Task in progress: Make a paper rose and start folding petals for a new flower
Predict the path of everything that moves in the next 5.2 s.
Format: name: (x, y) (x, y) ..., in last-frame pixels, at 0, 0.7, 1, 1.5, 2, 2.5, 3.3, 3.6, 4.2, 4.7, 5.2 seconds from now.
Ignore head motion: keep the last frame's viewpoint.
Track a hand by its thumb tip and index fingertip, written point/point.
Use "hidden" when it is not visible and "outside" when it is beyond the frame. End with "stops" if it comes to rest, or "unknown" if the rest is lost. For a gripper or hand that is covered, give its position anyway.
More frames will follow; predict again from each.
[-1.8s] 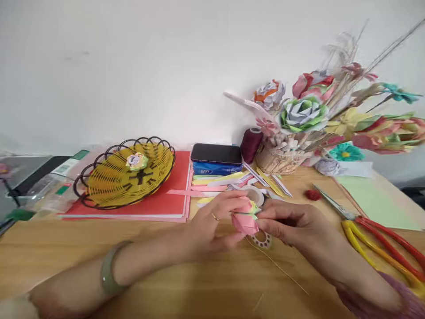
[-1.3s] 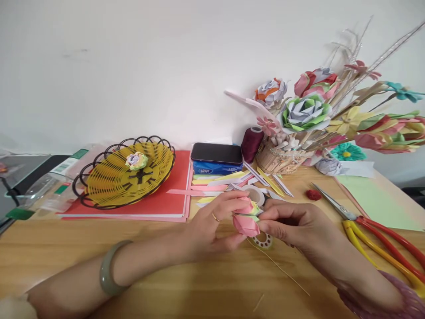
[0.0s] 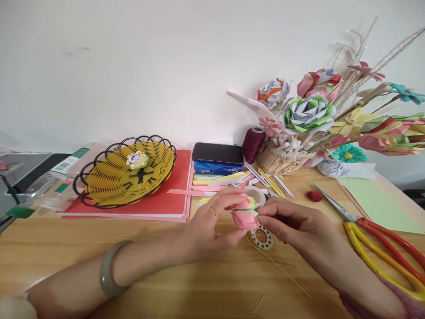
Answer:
multicolored paper rose with pink and green outer petals: (245, 214) (246, 217) (248, 219) (247, 217) (247, 217) (248, 217) (248, 222) (249, 225) (245, 211) stops
left hand: (247, 231)/(253, 203) (246, 233)/(255, 206) (248, 236)/(255, 209) (247, 234)/(254, 207) (247, 235)/(254, 207) (247, 237)/(253, 205) (237, 205)/(255, 211) (235, 208)/(258, 217) (240, 220)/(247, 193) (251, 237)/(252, 200) (246, 231)/(250, 194)
right hand: (255, 215)/(253, 223) (256, 219)/(255, 231) (249, 224)/(260, 235) (254, 221)/(254, 231) (253, 219)/(253, 229) (254, 221)/(252, 228) (261, 217)/(258, 217) (258, 215)/(259, 224) (264, 214)/(261, 225) (259, 217)/(258, 228) (256, 215)/(251, 226)

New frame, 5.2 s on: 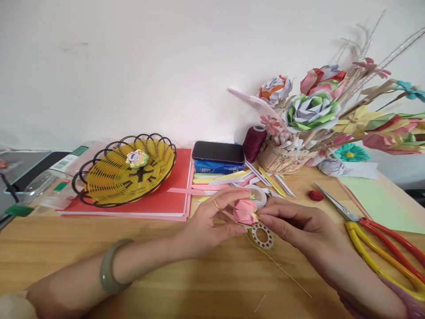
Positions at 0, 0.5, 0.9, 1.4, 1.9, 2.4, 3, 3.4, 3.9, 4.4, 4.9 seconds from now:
left hand: (247, 230)/(252, 194) (248, 231)/(254, 193) (247, 232)/(253, 196) (244, 227)/(255, 199) (244, 226)/(253, 195) (243, 225)/(255, 195) (243, 227)/(257, 200) (243, 225)/(256, 198) (240, 220)/(252, 195) (245, 228)/(257, 201) (247, 226)/(246, 185)
right hand: (258, 214)/(252, 226) (257, 217)/(253, 227) (254, 213)/(252, 226) (256, 219)/(251, 226) (255, 221)/(247, 227) (252, 222)/(245, 231) (249, 221)/(250, 234) (250, 222)/(249, 234) (249, 221)/(242, 226) (245, 223)/(246, 233) (264, 209)/(261, 219)

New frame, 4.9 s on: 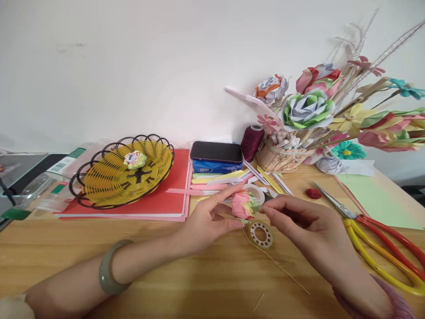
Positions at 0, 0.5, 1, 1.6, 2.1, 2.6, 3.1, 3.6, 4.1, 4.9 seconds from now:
multicolored paper rose with pink and green outer petals: (244, 206) (241, 217) (240, 218) (238, 209) (238, 222) stops
metal tweezers: hidden (292, 220) (288, 224) (290, 224) (286, 221) (284, 227) (283, 227) (282, 226) stops
left hand: (245, 225)/(244, 184) (228, 195)/(254, 203) (221, 192)/(255, 206) (232, 212)/(246, 199) (223, 201)/(245, 234) (223, 200)/(245, 239) (235, 212)/(247, 237) (241, 219)/(254, 215) (237, 214)/(249, 215) (235, 218)/(253, 204)
right hand: (262, 208)/(259, 218) (264, 211)/(258, 212) (258, 214)/(257, 223) (260, 213)/(266, 229) (256, 211)/(253, 209) (256, 216)/(251, 216) (253, 219)/(248, 214) (251, 211)/(250, 225) (254, 213)/(249, 219) (256, 219)/(250, 218)

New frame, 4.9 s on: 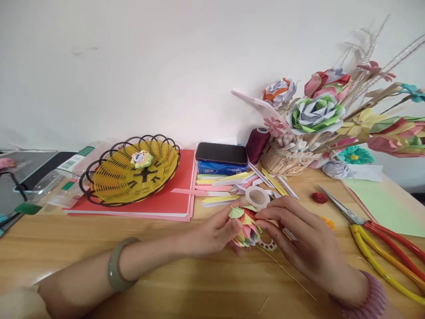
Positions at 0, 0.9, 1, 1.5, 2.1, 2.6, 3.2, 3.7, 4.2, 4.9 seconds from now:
multicolored paper rose with pink and green outer petals: (245, 227) (244, 222) (245, 223) (246, 227) (242, 222) (244, 222) (245, 207) (247, 211) stops
metal tweezers: (287, 232) hidden hidden hidden (291, 221) (290, 234) hidden hidden (291, 233) (287, 237)
left hand: (243, 220)/(259, 206) (235, 208)/(253, 223) (241, 213)/(255, 220) (252, 225)/(261, 212) (227, 190)/(254, 237) (233, 195)/(255, 231) (252, 230)/(250, 186) (253, 236)/(257, 193) (253, 229)/(261, 204) (253, 232)/(258, 203)
right hand: (262, 221)/(257, 220) (266, 220)/(258, 213) (265, 220)/(257, 213) (263, 220)/(256, 216) (266, 208)/(257, 204) (261, 222)/(254, 222) (265, 208)/(263, 220) (261, 213)/(260, 223) (264, 218)/(258, 220) (263, 215)/(258, 222)

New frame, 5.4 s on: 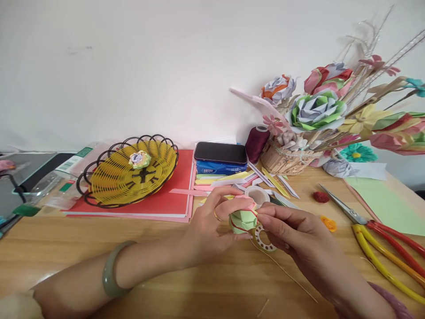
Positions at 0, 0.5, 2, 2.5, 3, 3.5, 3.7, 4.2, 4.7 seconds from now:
multicolored paper rose with pink and green outer petals: (244, 215) (244, 219) (243, 218) (243, 220) (245, 223) (243, 215) (243, 210) (244, 221) (244, 229)
metal tweezers: hidden hidden (297, 211) (297, 209) (298, 210) (293, 226) (291, 233) (292, 229) (290, 232)
left hand: (253, 234)/(256, 203) (254, 237)/(257, 209) (255, 241)/(253, 207) (251, 230)/(255, 215) (243, 226)/(253, 217) (252, 238)/(252, 200) (250, 238)/(243, 189) (228, 196)/(254, 225) (231, 196)/(257, 241)
right hand: (255, 214)/(247, 220) (253, 222)/(254, 234) (255, 227)/(253, 230) (252, 230)/(255, 236) (248, 236)/(260, 239) (254, 228)/(251, 224) (273, 209)/(271, 210) (266, 209)/(259, 208) (260, 228)/(251, 220)

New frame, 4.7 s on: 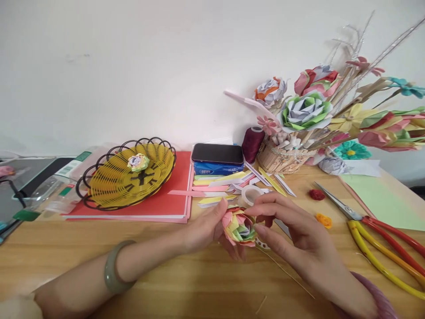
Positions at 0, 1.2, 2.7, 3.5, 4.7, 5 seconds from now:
multicolored paper rose with pink and green outer petals: (239, 227) (239, 215) (240, 215) (243, 222) (237, 206) (238, 210)
left hand: (227, 195)/(253, 238) (252, 247)/(246, 200) (248, 242)/(245, 198) (252, 253)/(251, 207) (238, 219)/(237, 187) (224, 194)/(246, 195)
right hand: (255, 225)/(245, 218) (252, 219)/(247, 228) (249, 219)/(247, 232) (249, 229)/(251, 237) (270, 205)/(273, 212) (264, 210)/(258, 202)

